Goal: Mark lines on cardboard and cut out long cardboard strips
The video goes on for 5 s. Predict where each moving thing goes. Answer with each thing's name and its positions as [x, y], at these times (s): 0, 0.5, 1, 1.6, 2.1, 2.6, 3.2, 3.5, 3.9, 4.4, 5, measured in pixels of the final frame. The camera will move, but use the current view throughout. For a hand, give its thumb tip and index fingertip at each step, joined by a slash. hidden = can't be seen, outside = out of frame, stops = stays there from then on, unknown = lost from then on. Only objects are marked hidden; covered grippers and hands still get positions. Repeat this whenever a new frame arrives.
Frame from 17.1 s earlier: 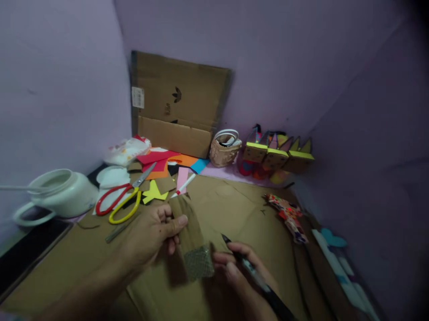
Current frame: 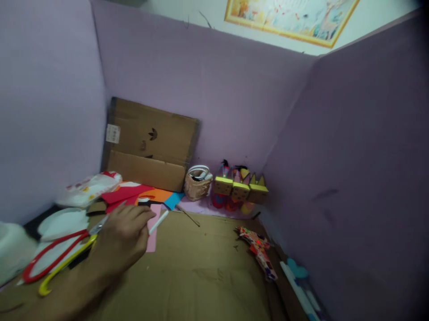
black pen: hidden [171, 275] [174, 272] [177, 240] [162, 231] [156, 236] [162, 236] [161, 234] [150, 243] [158, 243] [161, 237]
pile of colored paper and scraps: [139, 198] [139, 198] [139, 198] [135, 200] [135, 202] [137, 199] [143, 194] [142, 193] [145, 193] [150, 189] [148, 192]
left hand: [146, 222]/[156, 217] [118, 250]/[141, 224] [128, 220]/[132, 221] [138, 217]/[147, 204] [131, 218]/[137, 202] [139, 212]/[140, 208] [149, 184]/[148, 181] [152, 209]/[157, 196] [147, 203]/[155, 198] [147, 194]/[155, 187] [143, 202]/[152, 194]

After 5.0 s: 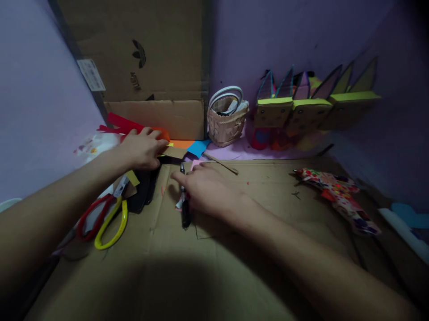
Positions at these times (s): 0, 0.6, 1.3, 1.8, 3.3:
black pen: [184, 196] [161, 208] stops
left hand: [157, 160]/[166, 149] [146, 152]/[161, 144] unknown
right hand: [185, 190]/[179, 183] [168, 192]/[155, 185] [147, 163]/[146, 170] [152, 164]/[146, 164] [153, 166]/[149, 165]

